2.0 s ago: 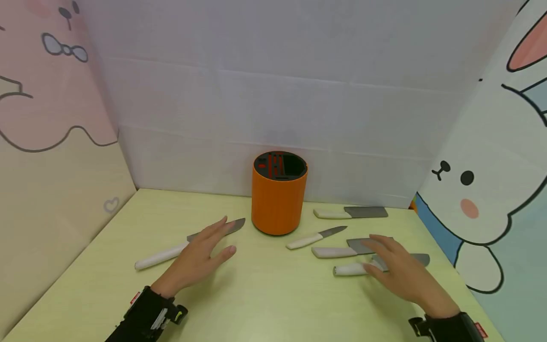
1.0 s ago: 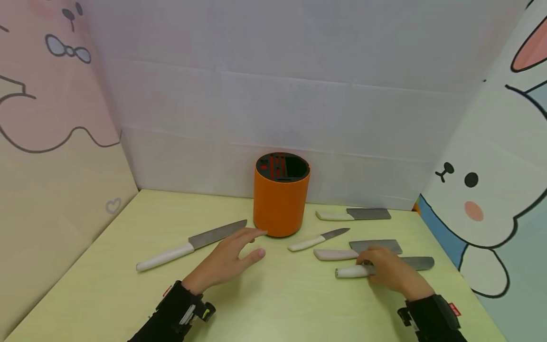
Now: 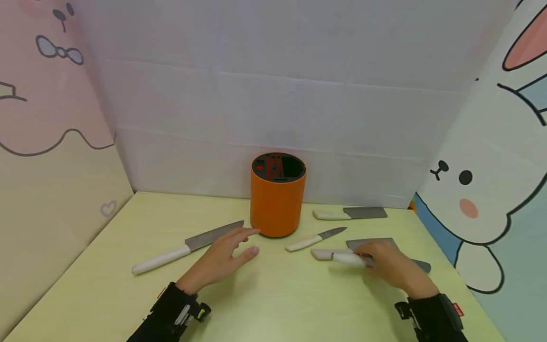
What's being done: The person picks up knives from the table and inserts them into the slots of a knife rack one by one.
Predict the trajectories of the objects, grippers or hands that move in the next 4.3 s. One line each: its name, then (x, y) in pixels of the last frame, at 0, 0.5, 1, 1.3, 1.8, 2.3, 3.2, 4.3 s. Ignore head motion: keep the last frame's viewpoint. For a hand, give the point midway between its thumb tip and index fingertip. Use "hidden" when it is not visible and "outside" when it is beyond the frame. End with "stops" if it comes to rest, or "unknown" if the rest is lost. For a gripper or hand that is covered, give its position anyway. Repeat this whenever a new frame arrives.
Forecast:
long knife with white metal-capped handle: (378, 263) (368, 253) (358, 243) (347, 235) (330, 224) (313, 220) (304, 220) (304, 222)
left hand: (258, 241) (257, 240) (255, 238) (256, 238) (256, 238) (255, 238) (256, 238) (270, 212)
right hand: (357, 261) (352, 250) (341, 237) (334, 226) (323, 214) (311, 208) (303, 209) (303, 210)

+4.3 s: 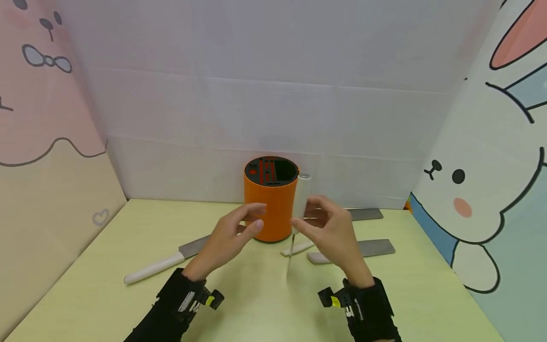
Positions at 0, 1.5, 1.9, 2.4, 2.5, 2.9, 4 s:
long knife with white metal-capped handle: (296, 225) (294, 225) (293, 226) (292, 223) (293, 222) (291, 214) (288, 146)
left hand: (263, 217) (303, 191) (303, 192) (302, 191) (302, 190) (299, 179) (296, 99)

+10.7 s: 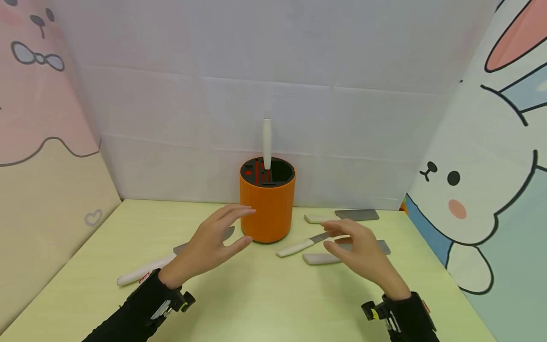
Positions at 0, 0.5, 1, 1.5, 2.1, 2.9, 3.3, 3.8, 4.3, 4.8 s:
broad knife with pale pinkish-white handle: (345, 254) (345, 254) (345, 254) (345, 254) (345, 254) (344, 252) (344, 247) (341, 232) (326, 220) (304, 203)
left hand: (253, 226) (251, 242) (253, 247) (255, 249) (255, 248) (254, 247) (253, 247) (252, 246) (251, 245) (250, 236)
right hand: (322, 236) (329, 242) (333, 246) (333, 253) (331, 254) (330, 259) (332, 250) (335, 232) (323, 217) (305, 204)

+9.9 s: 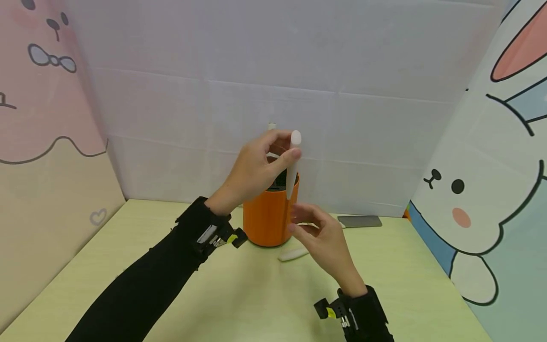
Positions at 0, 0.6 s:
broad knife with pale pinkish-white handle: (290, 191) (287, 141)
left hand: (298, 147) (298, 89)

